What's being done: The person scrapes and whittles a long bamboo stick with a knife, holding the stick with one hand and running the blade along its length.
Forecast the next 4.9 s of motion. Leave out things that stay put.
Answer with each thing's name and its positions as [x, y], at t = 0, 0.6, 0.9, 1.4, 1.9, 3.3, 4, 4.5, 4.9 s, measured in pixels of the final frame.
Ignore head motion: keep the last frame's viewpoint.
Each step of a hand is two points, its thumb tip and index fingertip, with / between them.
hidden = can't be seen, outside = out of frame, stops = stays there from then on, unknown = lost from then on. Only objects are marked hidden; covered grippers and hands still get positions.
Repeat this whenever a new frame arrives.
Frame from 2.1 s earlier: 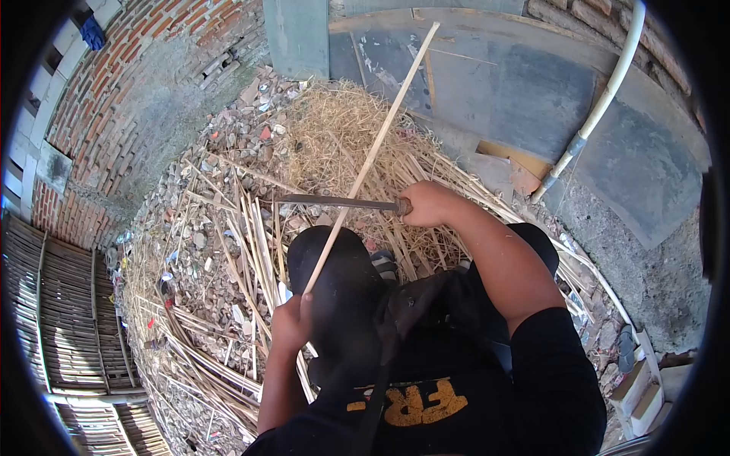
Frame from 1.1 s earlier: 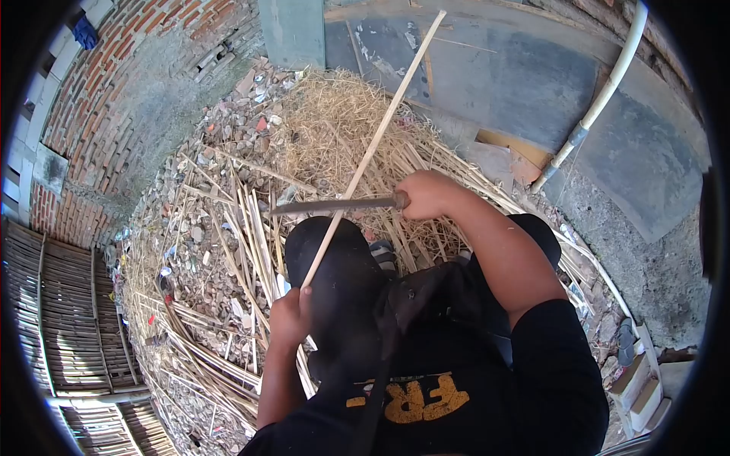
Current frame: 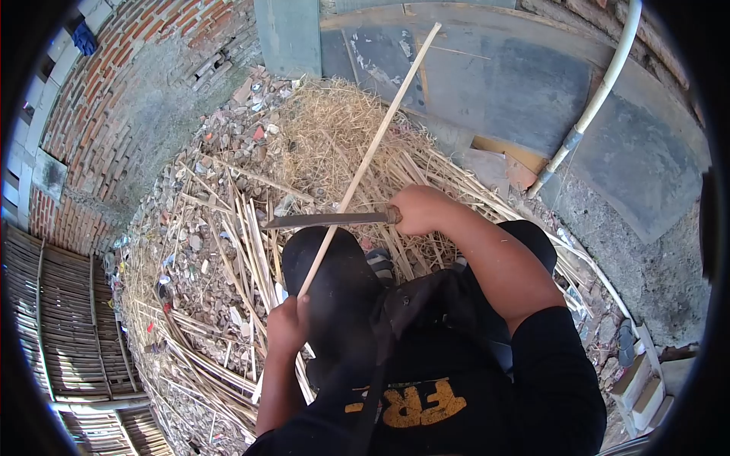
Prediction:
long knife with wooden handle: [334, 219] [347, 182] [348, 181] [351, 182] [349, 181] [346, 182] stops
right hand: [404, 222]/[402, 216] [403, 211]/[407, 202] [401, 212]/[406, 202] [396, 212]/[404, 202] [394, 212]/[404, 202] stops

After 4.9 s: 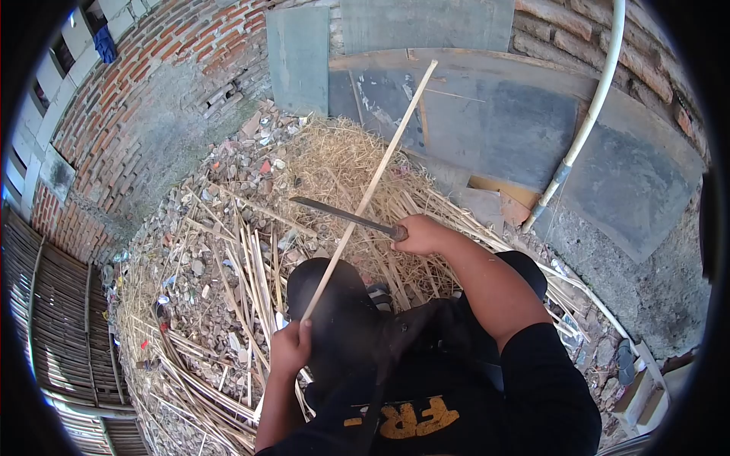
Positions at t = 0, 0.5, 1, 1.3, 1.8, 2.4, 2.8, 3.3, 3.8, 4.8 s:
long thin bamboo stick: [358, 213] [354, 211] [351, 219] [353, 219] [357, 221] [359, 220] [353, 221] [353, 216] [353, 210] [347, 241]
long knife with wooden handle: [348, 215] [345, 234] [353, 220] [340, 241] [344, 235] [345, 239] [360, 202] [352, 215] [341, 247] [366, 228]
right hand: [395, 248]/[401, 241] [410, 244]/[407, 236] [408, 244]/[408, 236] [406, 254]/[407, 245] [405, 251]/[405, 245] [407, 252]/[407, 247] [408, 232]/[412, 228] [408, 239]/[408, 234] [405, 250]/[404, 246] [416, 236]/[420, 225]

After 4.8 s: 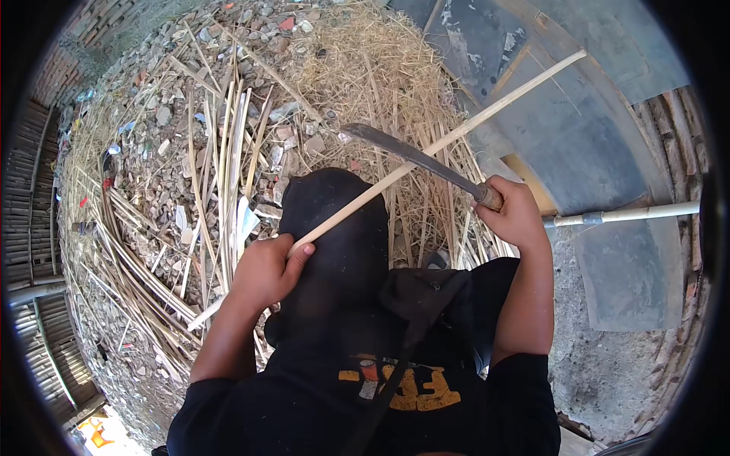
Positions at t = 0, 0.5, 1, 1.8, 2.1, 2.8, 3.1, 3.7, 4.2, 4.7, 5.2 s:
long thin bamboo stick: [405, 169] [414, 165] [414, 153] [416, 116] [414, 117] [430, 124] [437, 109] [434, 146] [429, 141] [417, 145] [418, 143]
long knife with wooden handle: [424, 161] [406, 166] [376, 179] [405, 134] [401, 140] [410, 194] [394, 181] [386, 190] [372, 198] [380, 185] [363, 193]
left hand: [311, 246]/[286, 260] [296, 234]/[273, 255] [290, 233]/[273, 252] [300, 239]/[280, 259] [305, 260]/[284, 276] [307, 262]/[290, 274] [296, 246]/[282, 259] [309, 258]/[291, 268] [312, 251]/[293, 264] stops
right hand: [480, 205]/[488, 196] [477, 212]/[482, 195] [458, 211]/[462, 194] [454, 192]/[453, 179] [451, 198]/[451, 179] [469, 231]/[467, 204] [458, 219]/[457, 192] [453, 226]/[454, 210] [441, 229]/[443, 212] [450, 221]/[451, 210] [437, 223]/[437, 212]

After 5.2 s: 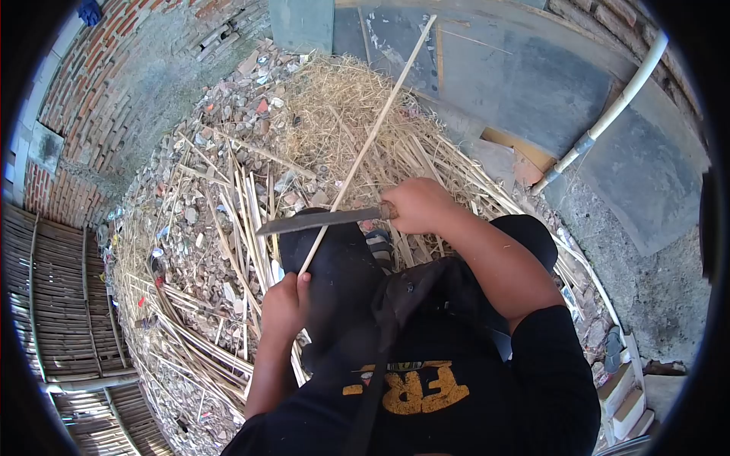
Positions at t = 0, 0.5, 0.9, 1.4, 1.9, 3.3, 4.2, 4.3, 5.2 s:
long knife with wooden handle: [326, 219] [327, 213] [333, 181] [359, 141] [338, 191] [386, 117] [342, 171] [339, 177] [336, 200]
right hand: [398, 218]/[396, 210] [401, 213]/[398, 203] [405, 200]/[403, 192] [420, 177]/[417, 172] [406, 204]/[406, 198] [425, 163]/[426, 153] [404, 194]/[407, 188] [405, 196]/[407, 189] [404, 207]/[401, 200]

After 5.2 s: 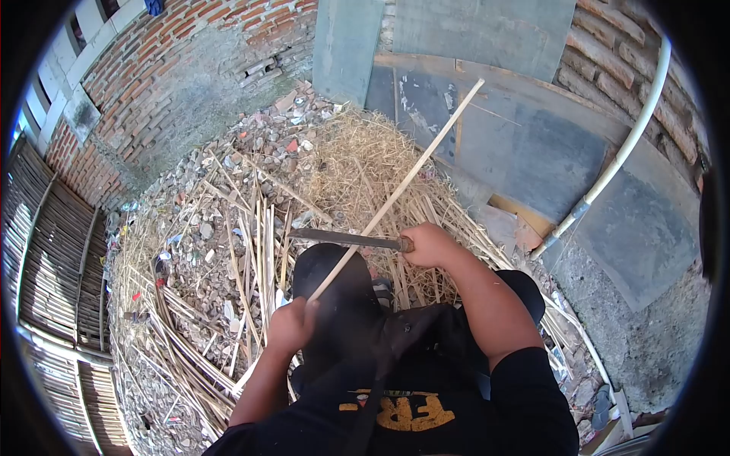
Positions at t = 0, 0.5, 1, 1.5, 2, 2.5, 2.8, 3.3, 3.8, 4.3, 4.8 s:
long thin bamboo stick: [382, 211] [381, 219] [290, 214] [252, 208] [340, 182] [372, 180] [373, 194] [369, 196] [382, 201] [383, 202] [373, 202]
long knife with wooden handle: [351, 239] [354, 239] [379, 212] [394, 190] [411, 184] [416, 173] [369, 233] [357, 236] [363, 239] [360, 245] [354, 241]
left hand: [315, 303]/[303, 315] [315, 304]/[304, 313] [268, 322]/[265, 336] [256, 346]/[259, 361] [290, 321]/[292, 333] [303, 290]/[295, 284] [306, 285]/[299, 285] [303, 282]/[294, 292] [314, 285]/[305, 294] [317, 293]/[309, 301] [317, 291]/[307, 300]
right hand: [409, 255]/[408, 248] [405, 258]/[407, 245] [428, 234]/[432, 220] [435, 223]/[442, 210] [447, 221]/[455, 210] [435, 210]/[447, 205] [414, 254]/[422, 240] [413, 252]/[415, 242] [422, 256]/[424, 245] [417, 261]/[420, 251] [414, 258]/[418, 248]

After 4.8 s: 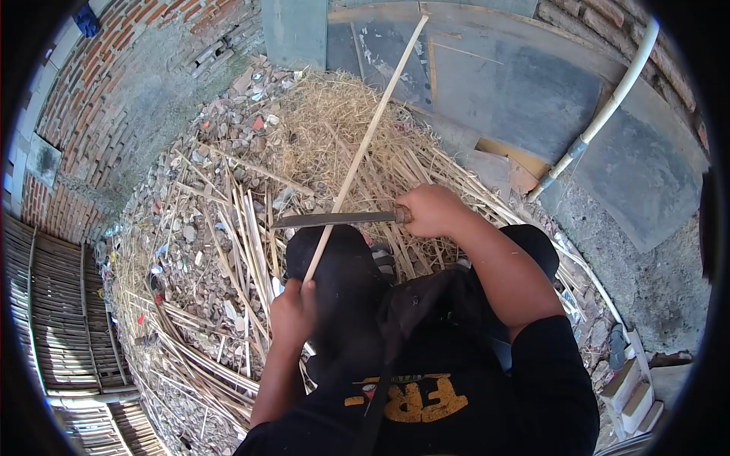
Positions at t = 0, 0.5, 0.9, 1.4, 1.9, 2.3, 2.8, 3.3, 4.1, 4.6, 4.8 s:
long thin bamboo stick: [352, 170] [351, 169] [355, 170] [353, 171] [355, 172] [373, 180] [375, 186] [371, 180] [369, 182] [373, 174] [360, 173]
long knife with wooden handle: [340, 218] [348, 193] [359, 163] [365, 181] [337, 210] [342, 217] [334, 228] [343, 194] [347, 185] [331, 228] [333, 195]
left hand: [310, 282]/[302, 293] [311, 282]/[303, 293] [310, 283]/[302, 293] [312, 282]/[303, 296] [312, 283]/[302, 295] [314, 292]/[305, 303] [313, 300]/[306, 311] [312, 298]/[305, 311] stops
right hand: [410, 225]/[412, 213] [413, 213]/[414, 205] [413, 200]/[418, 191] [405, 214]/[410, 204] [405, 222]/[405, 216] [412, 222]/[411, 214] [409, 227]/[407, 220] [409, 216]/[412, 206] [411, 206]/[411, 202] [406, 220]/[403, 213] [406, 210]/[403, 205]

